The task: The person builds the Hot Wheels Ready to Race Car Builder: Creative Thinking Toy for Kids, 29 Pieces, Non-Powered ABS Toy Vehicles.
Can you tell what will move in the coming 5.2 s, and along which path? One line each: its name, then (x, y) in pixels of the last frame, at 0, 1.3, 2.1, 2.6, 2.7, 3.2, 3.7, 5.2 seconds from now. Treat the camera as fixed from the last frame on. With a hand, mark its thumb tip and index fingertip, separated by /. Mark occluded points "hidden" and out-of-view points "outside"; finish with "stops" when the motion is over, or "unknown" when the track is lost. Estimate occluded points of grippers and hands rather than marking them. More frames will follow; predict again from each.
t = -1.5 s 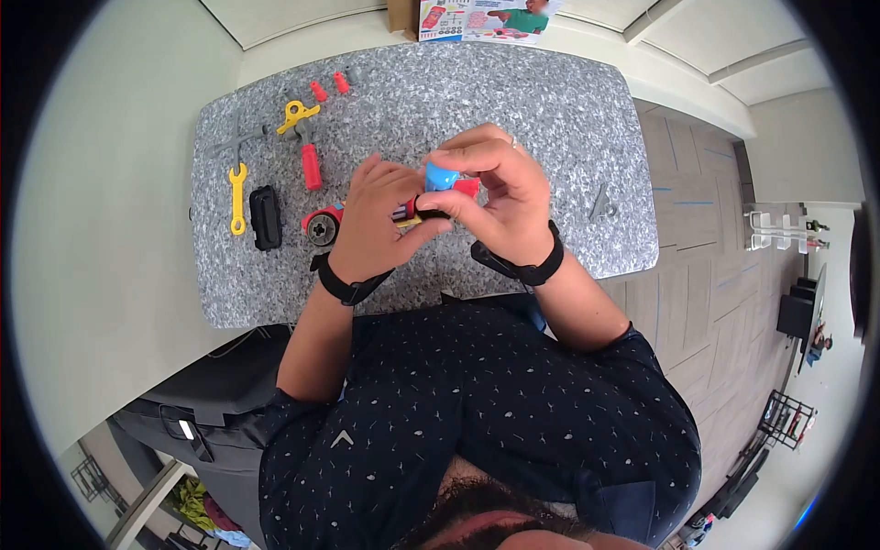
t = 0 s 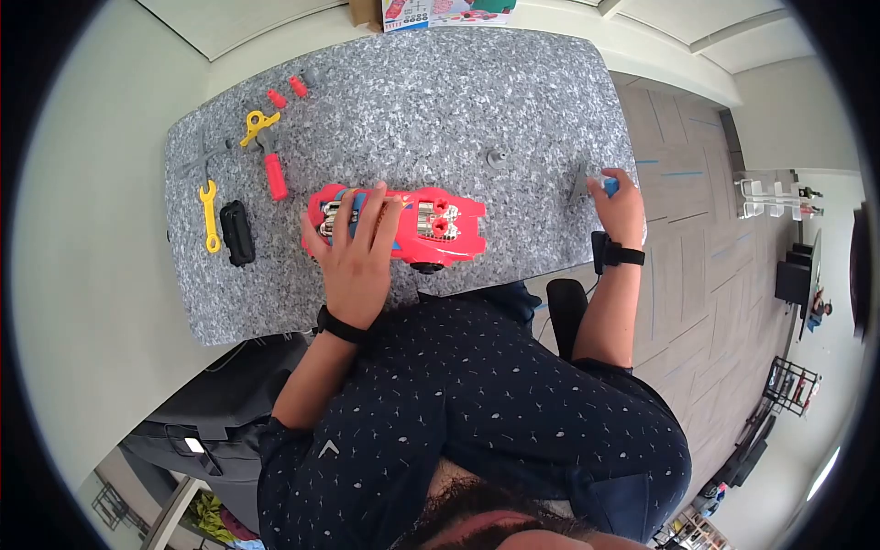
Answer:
red and yellow toy car: (396, 227) (306, 204) (329, 200) (304, 200) (304, 198) (321, 197) (317, 194) (308, 202)
blue-handled toy screwdriver: (608, 186) (451, 234) (438, 211) (473, 204) (486, 200) (482, 184) (427, 220) (430, 235)
silver toy bumper: (580, 186) (403, 233) (387, 232) (378, 232) (375, 230) (385, 237) (378, 252) hidden
gray plastic screw: (495, 157) (495, 157) (495, 157) (495, 157) (495, 157) (444, 182) (392, 230) (383, 229)
left hand: (375, 237)/(388, 198) (339, 232)/(302, 205) (359, 238)/(325, 198) (320, 226)/(304, 196) (321, 225)/(301, 197) (342, 224)/(313, 193) (350, 225)/(310, 192) (366, 244)/(329, 213)
right hand: (593, 181)/(605, 174) (415, 238)/(419, 189) (379, 233)/(410, 189) (435, 207)/(446, 178) (462, 200)/(473, 173) (444, 191)/(435, 176) (397, 235)/(388, 224) (447, 238)/(450, 218)

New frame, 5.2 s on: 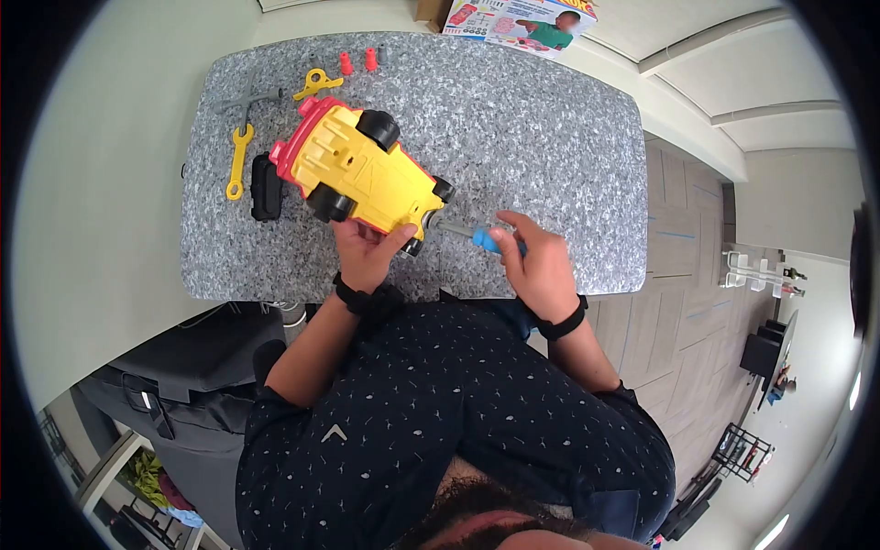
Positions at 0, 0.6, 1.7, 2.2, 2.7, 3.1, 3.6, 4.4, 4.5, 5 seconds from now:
red and yellow toy car: (360, 173) (362, 201) (386, 231) (349, 198) (420, 210) (445, 170) stops
blue-handled toy screwdriver: (476, 236) (468, 245) (471, 251) (509, 256) (540, 226) (546, 198) (563, 185) (548, 189) stops
left hand: (408, 231)/(379, 190) (422, 249)/(414, 225) (430, 259)/(420, 221) (383, 253)/(367, 204) (373, 202)/(374, 159) (388, 201)/(373, 153) (374, 200)/(368, 163) (358, 210)/(348, 176) stops
right hand: (491, 243)/(497, 226) (471, 244)/(472, 253) (461, 254)/(464, 253) (501, 221)/(475, 221) (496, 233)/(506, 195) (495, 208)/(527, 156) (550, 177)/(554, 170) (543, 164)/(547, 168) stops

